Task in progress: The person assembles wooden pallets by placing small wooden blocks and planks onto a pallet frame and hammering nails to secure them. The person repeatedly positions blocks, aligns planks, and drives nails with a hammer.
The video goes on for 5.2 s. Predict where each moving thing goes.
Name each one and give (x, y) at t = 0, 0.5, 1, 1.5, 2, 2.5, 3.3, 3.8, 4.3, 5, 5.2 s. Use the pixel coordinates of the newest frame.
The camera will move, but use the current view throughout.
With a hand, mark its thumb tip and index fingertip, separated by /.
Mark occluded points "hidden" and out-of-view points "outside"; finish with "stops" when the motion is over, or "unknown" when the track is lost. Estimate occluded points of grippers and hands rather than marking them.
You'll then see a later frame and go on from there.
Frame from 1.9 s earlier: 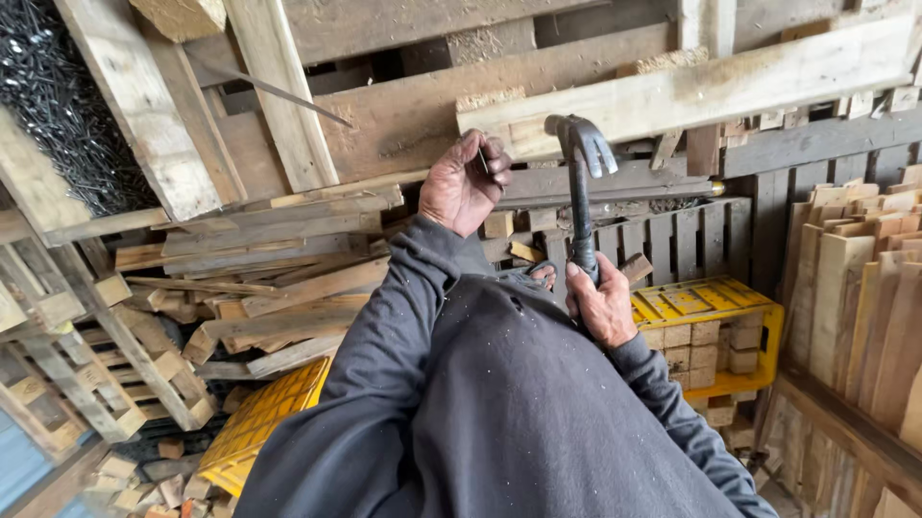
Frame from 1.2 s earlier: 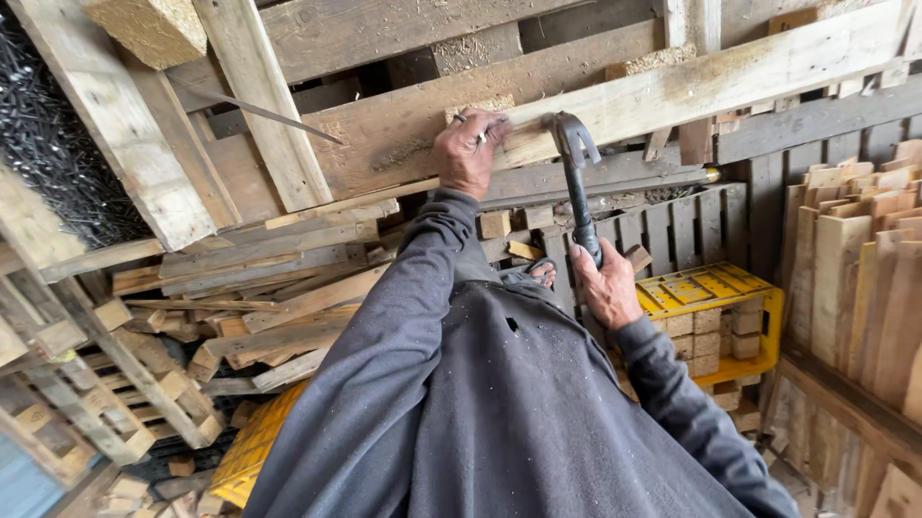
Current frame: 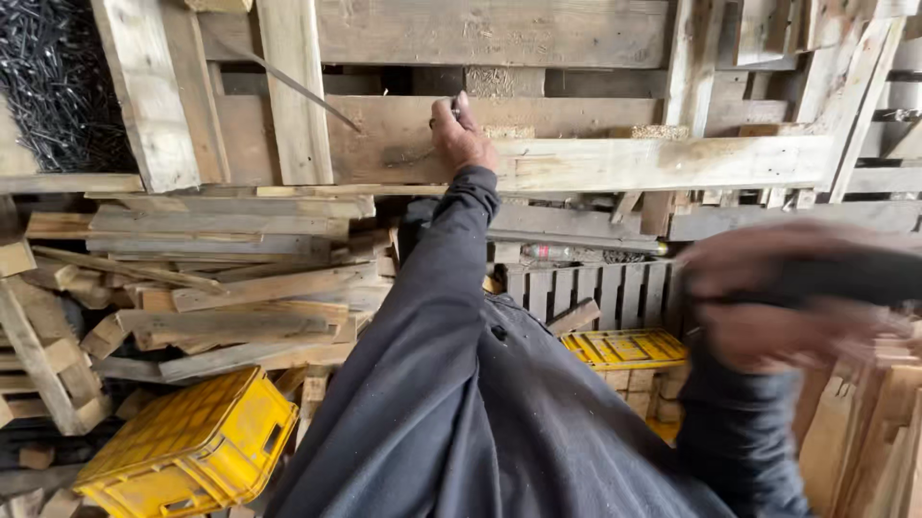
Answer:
claw hammer with black grip: (850, 276) (858, 249) (630, 188) (561, 211) (562, 218) (563, 224) (558, 205) (593, 191) (564, 197) (568, 219) (526, 149)
left hand: (459, 84)/(455, 94) (456, 88)/(454, 89) (454, 79)/(437, 59) (442, 90)/(444, 93) (473, 153)/(475, 157) (488, 158)/(491, 151) (437, 109)/(443, 113) (430, 113)/(439, 113) (420, 115)/(424, 117) (429, 110)/(442, 118) (418, 90)/(428, 106)
right hand: (835, 315)/(772, 250) (808, 261)/(774, 259) (605, 271)/(595, 286) (556, 285)/(554, 283) (554, 279)/(554, 290) (553, 289)/(552, 300) (565, 271)/(563, 285) (593, 254)/(589, 268) (581, 247)/(587, 250) (565, 259)/(569, 267) (539, 215)/(544, 228)

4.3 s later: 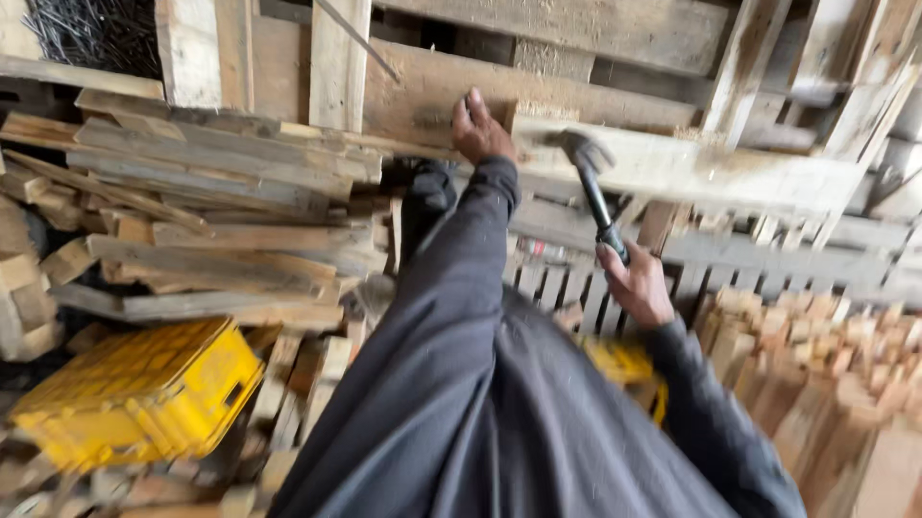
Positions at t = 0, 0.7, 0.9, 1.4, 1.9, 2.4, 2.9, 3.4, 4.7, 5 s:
claw hammer with black grip: (594, 191) (592, 215) (563, 137) (446, 32) outside (410, 28) (410, 28) (410, 28) hidden hidden
pale wooden plank with three blocks attached: (686, 168) (686, 168) (686, 168) (686, 168) (686, 168) (665, 193) (599, 204) (593, 162) (427, 312) (340, 373)
left hand: (464, 83)/(464, 86) (473, 80)/(481, 92) (465, 57)/(470, 76) outside (439, 30)/(427, 15) (485, 90)/(478, 57) (596, 181)/(573, 159) (547, 168)/(504, 152) (498, 411)/(507, 402) (439, 404)/(445, 393)
right hand: (602, 243)/(604, 248) (581, 253)/(581, 263) (564, 205)/(564, 220) (457, 118)/(467, 123) (442, 74)/(462, 52) (648, 174)/(652, 161) (662, 172)/(669, 190) (653, 164)/(638, 184) (436, 402)/(424, 406) (372, 472)/(358, 467)

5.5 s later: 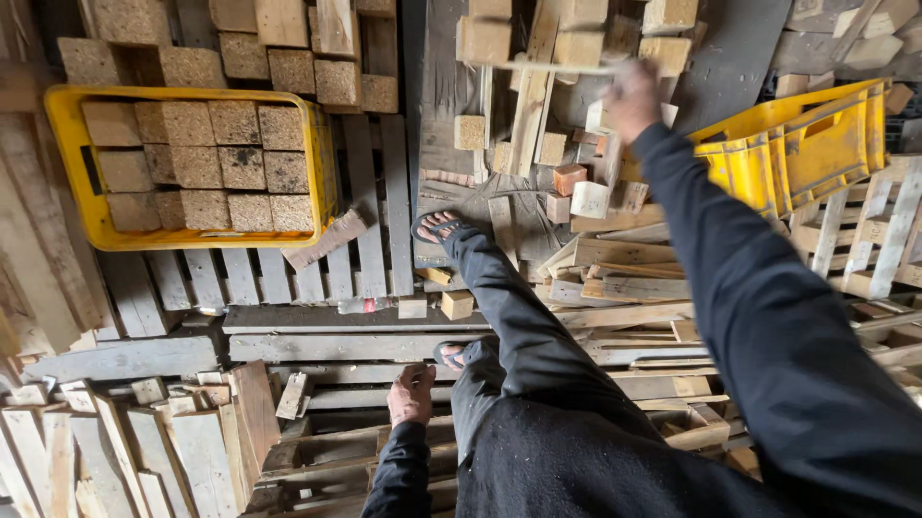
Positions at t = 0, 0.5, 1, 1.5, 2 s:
pale wooden plank with three blocks attached: (572, 60) (549, 50) stops
left hand: (436, 361)/(426, 360) (419, 405)/(419, 395) (420, 458)/(422, 448) (371, 350)/(384, 341) (160, 251)/(179, 258)
right hand: (597, 79)/(600, 52) (444, 404)/(442, 398) (382, 420)/(380, 408) (316, 277)/(322, 273) (126, 126)/(139, 109)

